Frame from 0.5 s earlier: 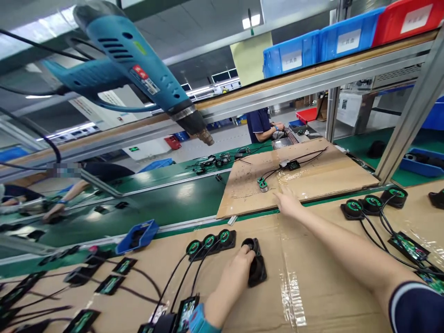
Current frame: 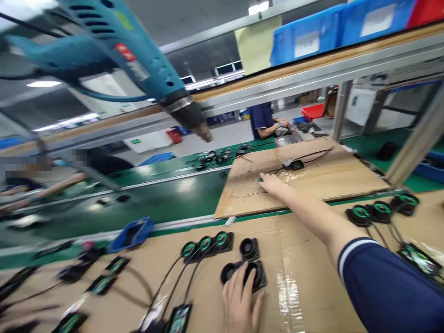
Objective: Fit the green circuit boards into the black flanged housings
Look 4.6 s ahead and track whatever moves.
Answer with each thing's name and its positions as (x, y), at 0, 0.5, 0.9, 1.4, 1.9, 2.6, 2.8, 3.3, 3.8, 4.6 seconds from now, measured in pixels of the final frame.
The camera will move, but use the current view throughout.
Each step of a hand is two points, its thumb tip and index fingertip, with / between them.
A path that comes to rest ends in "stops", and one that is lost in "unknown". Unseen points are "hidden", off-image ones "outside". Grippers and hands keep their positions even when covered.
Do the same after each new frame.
black flanged housing: (256, 275) (270, 268) (273, 262) (270, 263) (273, 267) (275, 275) (275, 275) (281, 270) (282, 255) (287, 246)
round green circuit board with cable and driver box: (262, 179) (288, 242) (295, 264) (295, 264) (279, 269) (276, 270) (277, 272) (278, 268) (279, 253) (293, 254)
left hand: (253, 292)/(253, 271) (274, 274)/(268, 257) (276, 270)/(265, 254) (278, 270)/(266, 253) (279, 273)/(271, 256) (278, 277)/(276, 257) (281, 277)/(274, 260) (295, 299)/(272, 255) (275, 296)/(263, 255) (292, 257)/(290, 240)
right hand: (262, 189)/(260, 189) (290, 249)/(291, 240) (294, 275)/(287, 252) (296, 273)/(290, 259) (280, 280)/(278, 257) (279, 281)/(275, 263) (276, 289)/(276, 262) (281, 277)/(276, 261) (280, 263)/(279, 251) (379, 276)/(385, 253)

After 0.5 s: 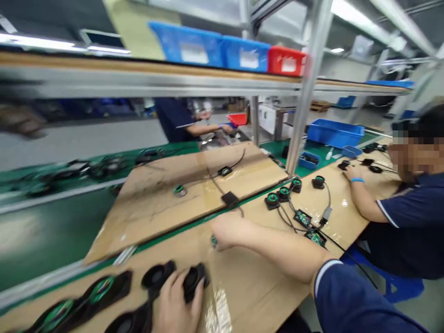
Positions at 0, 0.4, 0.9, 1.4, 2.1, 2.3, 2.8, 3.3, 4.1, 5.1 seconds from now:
black flanged housing: (196, 279) (198, 274) (196, 276) (197, 277) (200, 285) (201, 284) (206, 277) (210, 262) (217, 249) (257, 211)
round green circuit board with cable and driver box: (214, 241) (223, 260) (223, 260) (199, 272) (199, 276) (201, 277) (202, 272) (205, 259) (217, 250) (262, 205)
left hand: (200, 282)/(192, 267) (203, 278)/(189, 267) (205, 276)/(190, 265) (206, 278)/(194, 264) (205, 283)/(201, 263) (208, 281)/(199, 267) (223, 293)/(196, 263) (195, 302)/(184, 269) (221, 255)/(219, 240) (189, 264)/(188, 243)
right hand: (218, 248)/(219, 239) (223, 271)/(217, 253) (225, 269)/(219, 259) (203, 283)/(200, 261) (205, 285)/(199, 269) (201, 296)/(201, 268) (206, 280)/(201, 267) (208, 268)/(208, 256) (279, 235)/(281, 218) (305, 243)/(307, 236)

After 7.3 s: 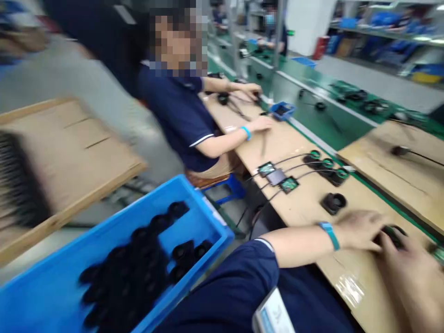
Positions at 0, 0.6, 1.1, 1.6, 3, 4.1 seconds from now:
black flanged housing: (390, 238) (383, 241) (410, 253) (440, 268) hidden (435, 258)
round green circuit board with cable and driver box: hidden (374, 235) outside outside hidden (443, 257)
round green circuit board with cable and driver box: (398, 151) (398, 151) (398, 151) hidden (380, 190) (356, 219)
left hand: (385, 251)/(391, 221) (378, 245)/(384, 238) unknown

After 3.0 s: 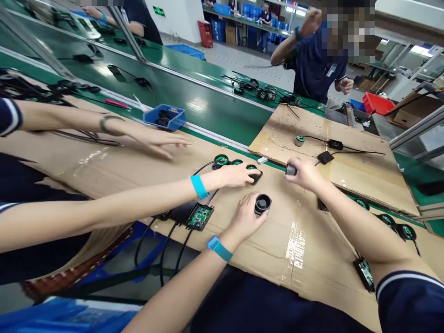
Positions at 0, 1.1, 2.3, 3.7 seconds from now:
black flanged housing: (262, 204) (255, 201) (258, 208) (255, 196)
round green circuit board with cable and driver box: (291, 169) (279, 207) (261, 206) (256, 194)
left hand: (266, 211)/(263, 195) (260, 205)/(253, 193) (256, 213)/(259, 197) (226, 205)/(225, 192)
right hand: (286, 176)/(287, 168) (272, 212)/(274, 201) (255, 214)/(260, 204) (252, 193)/(253, 186)

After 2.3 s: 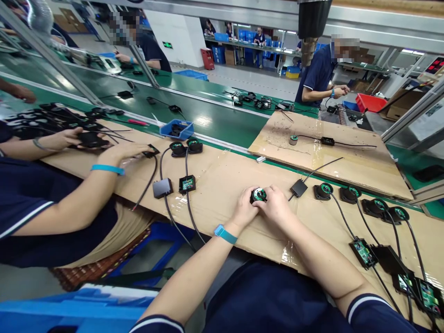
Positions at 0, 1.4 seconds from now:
black flanged housing: (257, 197) (254, 187)
round green circuit board with cable and driver box: (259, 194) (255, 185)
left hand: (257, 203)/(258, 188) (229, 195)/(228, 186)
right hand: (254, 203)/(259, 194) (252, 185)/(252, 179)

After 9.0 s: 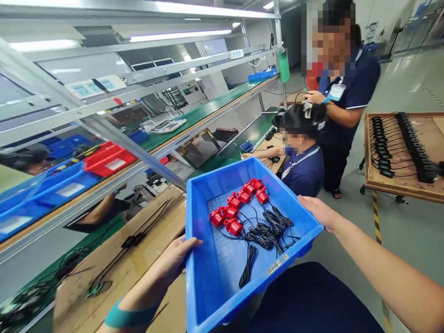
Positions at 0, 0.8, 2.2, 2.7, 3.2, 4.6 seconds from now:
blue plastic bin of red cabled parts: (246, 236) outside hidden outside outside outside
right hand: (298, 196)/(288, 201) outside unknown

